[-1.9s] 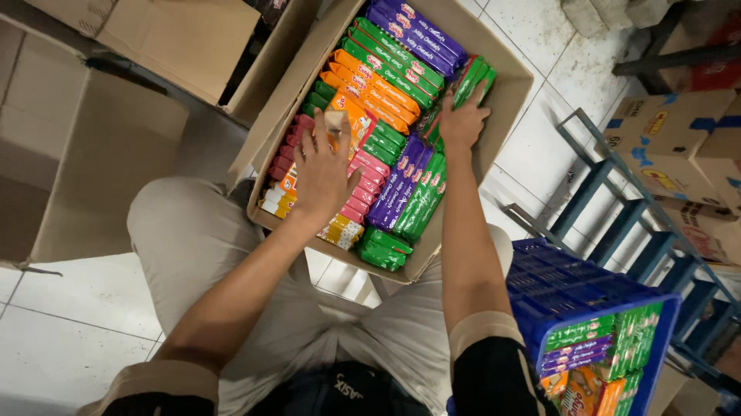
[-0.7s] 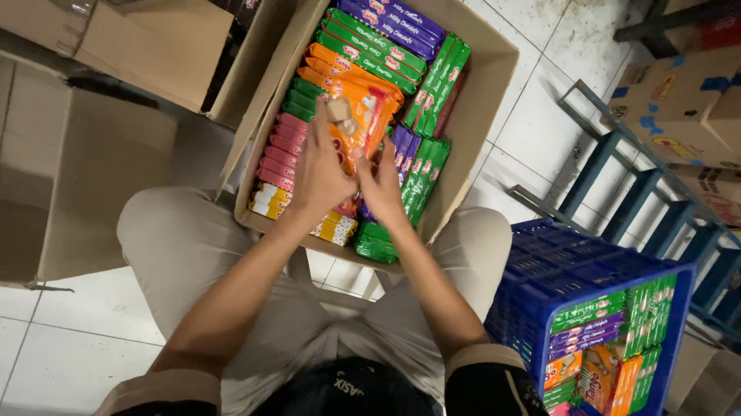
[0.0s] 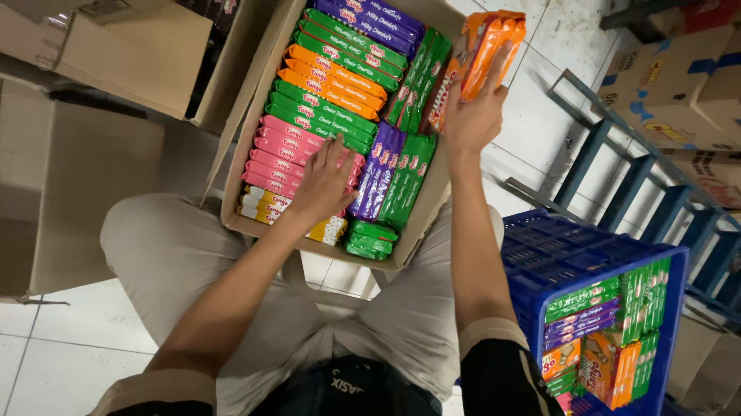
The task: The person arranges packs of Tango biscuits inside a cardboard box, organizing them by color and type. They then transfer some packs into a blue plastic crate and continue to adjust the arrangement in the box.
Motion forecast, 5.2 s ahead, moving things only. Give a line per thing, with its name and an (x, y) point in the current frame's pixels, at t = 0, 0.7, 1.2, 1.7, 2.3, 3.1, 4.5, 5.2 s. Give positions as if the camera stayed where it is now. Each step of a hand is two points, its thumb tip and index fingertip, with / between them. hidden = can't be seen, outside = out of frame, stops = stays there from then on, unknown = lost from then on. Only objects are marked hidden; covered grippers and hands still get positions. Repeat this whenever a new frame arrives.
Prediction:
bunch of orange Tango packs: (484, 60) (467, 78) (470, 69) (461, 63) (459, 60) (461, 70) (449, 83) (448, 96)
left hand: (357, 200)/(354, 160) (356, 205)/(346, 176) (357, 207)/(345, 177) (358, 211)/(347, 179) (356, 215)/(349, 175) (355, 214)/(348, 179) (350, 205)/(348, 179) (315, 177)/(301, 138)
right hand: (458, 83)/(503, 64) (438, 85)/(488, 66) (441, 69)/(493, 60) (439, 68)/(477, 44) (436, 74)/(465, 41) (442, 70)/(477, 48) (408, 103)/(444, 87) (370, 262)/(379, 230)

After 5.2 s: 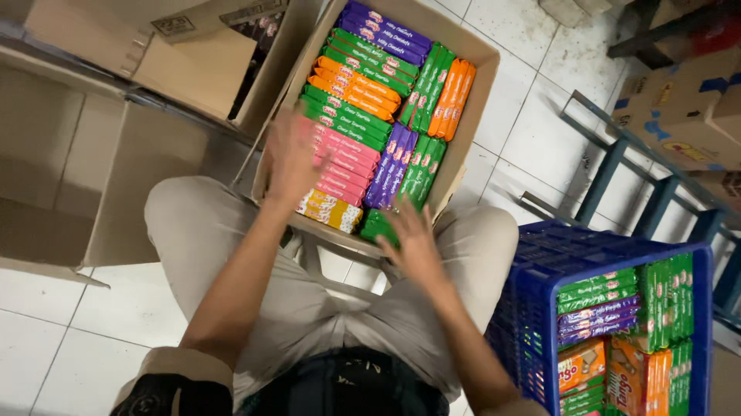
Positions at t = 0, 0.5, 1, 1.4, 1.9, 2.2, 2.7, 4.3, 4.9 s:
empty cardboard box: (214, 14) (214, 14) (214, 14) outside outside hidden (469, 157) hidden hidden
left hand: (330, 160)/(319, 123) (285, 164)/(279, 161) (250, 121)/(225, 112) outside (166, 84)/(158, 65) (187, 258)/(193, 271) (356, 298)/(349, 299) unknown
right hand: (378, 239)/(387, 210) (426, 228)/(461, 213) (424, 223)/(438, 212) (447, 212)/(443, 206) (461, 214)/(449, 207) (471, 243)/(469, 222) (504, 258)/(503, 229) (599, 367)/(607, 370) (581, 344)/(594, 345)

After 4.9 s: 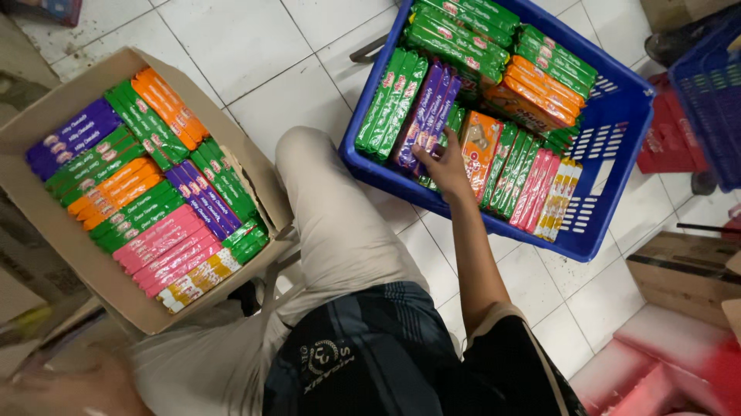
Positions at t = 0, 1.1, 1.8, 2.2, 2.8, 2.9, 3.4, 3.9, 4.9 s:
bunch of purple Tango packs: (427, 117) (215, 266) (139, 252) (147, 245) (147, 245) (148, 243) (140, 243) stops
bunch of green Tango packs: (391, 103) (391, 103) (391, 103) (391, 103) (391, 103) (395, 93) (409, 101) (307, 191) (156, 209)
left hand: (67, 371)/(43, 359) (214, 308)/(186, 284) (135, 276)/(135, 269) (146, 271)/(116, 266) (138, 270)/(133, 257) (137, 273)/(119, 258) (139, 279)/(107, 266) (281, 250)/(273, 202) (173, 227)/(141, 230)
right hand: (417, 152)/(444, 131) (258, 294)/(236, 267) (296, 253)/(280, 231) (391, 181)/(374, 152) (386, 124)/(414, 108) (379, 133)/(422, 105) (434, 133)/(441, 124) (346, 225)/(329, 181) (312, 255)/(307, 226)

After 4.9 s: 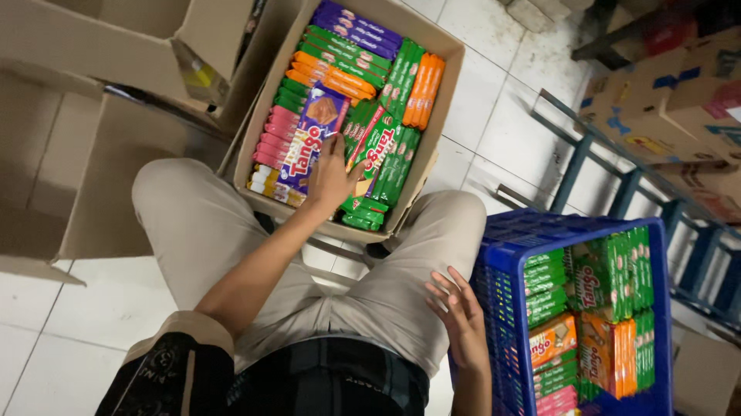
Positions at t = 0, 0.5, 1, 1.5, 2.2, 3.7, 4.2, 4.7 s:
bunch of purple Tango packs: (314, 136) (314, 136) (314, 136) (314, 138) (295, 124) (281, 122) stops
bunch of green Tango packs: (370, 144) (381, 153) (356, 148) (364, 147) (344, 137) (326, 135) stops
bunch of green Tango packs: (604, 277) (604, 277) (604, 277) (604, 277) (613, 275) (642, 291) (431, 237) (391, 152)
left hand: (368, 167)/(342, 140) (373, 158)/(364, 132) (355, 156)/(354, 139) (376, 200)/(381, 169) (364, 195)/(359, 159) (416, 212)/(414, 187) (449, 273)/(430, 213) (393, 176)/(370, 140)
right hand: (453, 304)/(451, 276) (472, 314)/(467, 288) (532, 330)/(532, 305) (594, 326)/(602, 318) (616, 317)/(667, 322) (663, 339)/(642, 312) (445, 275)/(467, 249) (451, 281)/(469, 248)

